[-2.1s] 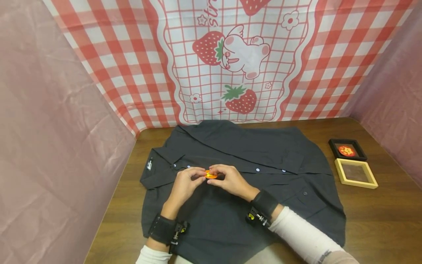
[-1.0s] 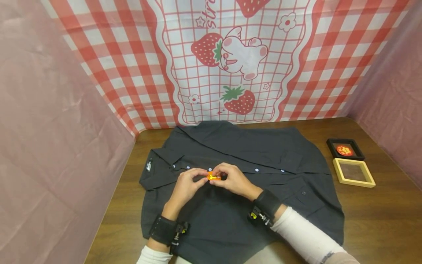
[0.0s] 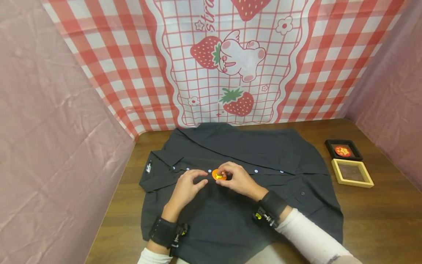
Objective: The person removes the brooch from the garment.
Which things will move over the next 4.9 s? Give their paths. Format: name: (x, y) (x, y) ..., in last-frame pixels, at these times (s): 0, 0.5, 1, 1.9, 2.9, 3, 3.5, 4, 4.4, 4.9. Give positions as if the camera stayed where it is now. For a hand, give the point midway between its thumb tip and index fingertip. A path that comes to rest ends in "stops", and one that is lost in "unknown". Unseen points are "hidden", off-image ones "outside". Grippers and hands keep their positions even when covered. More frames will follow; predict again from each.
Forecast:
round orange and yellow brooch: (219, 175) (224, 172) (229, 169) (245, 161) (264, 157) (267, 157) (281, 153) (293, 153) (303, 153) (314, 151)
right hand: (221, 178) (224, 175) (230, 172) (246, 164) (265, 160) (267, 159) (281, 156) (294, 154) (304, 154) (313, 152)

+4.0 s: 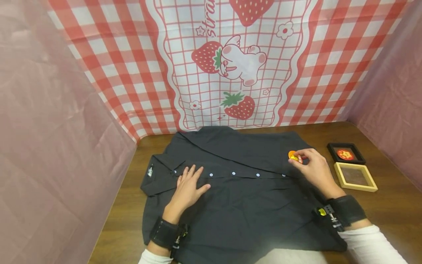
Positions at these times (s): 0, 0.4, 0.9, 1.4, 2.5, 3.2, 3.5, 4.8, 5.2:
round orange and yellow brooch: (295, 156) (305, 157) (315, 155) (328, 156) (345, 163) (347, 169) (346, 169) (348, 173) (349, 172)
right hand: (296, 158) (305, 158) (315, 156) (328, 156) (345, 163) (346, 169) (346, 170) (351, 174) (351, 174)

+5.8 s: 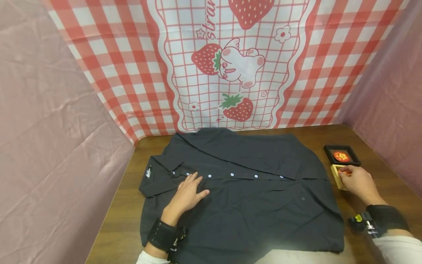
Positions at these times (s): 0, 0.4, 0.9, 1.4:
left hand: (209, 183) (209, 179) (206, 175) (204, 172)
right hand: (343, 172) (331, 166) (320, 161) (311, 160)

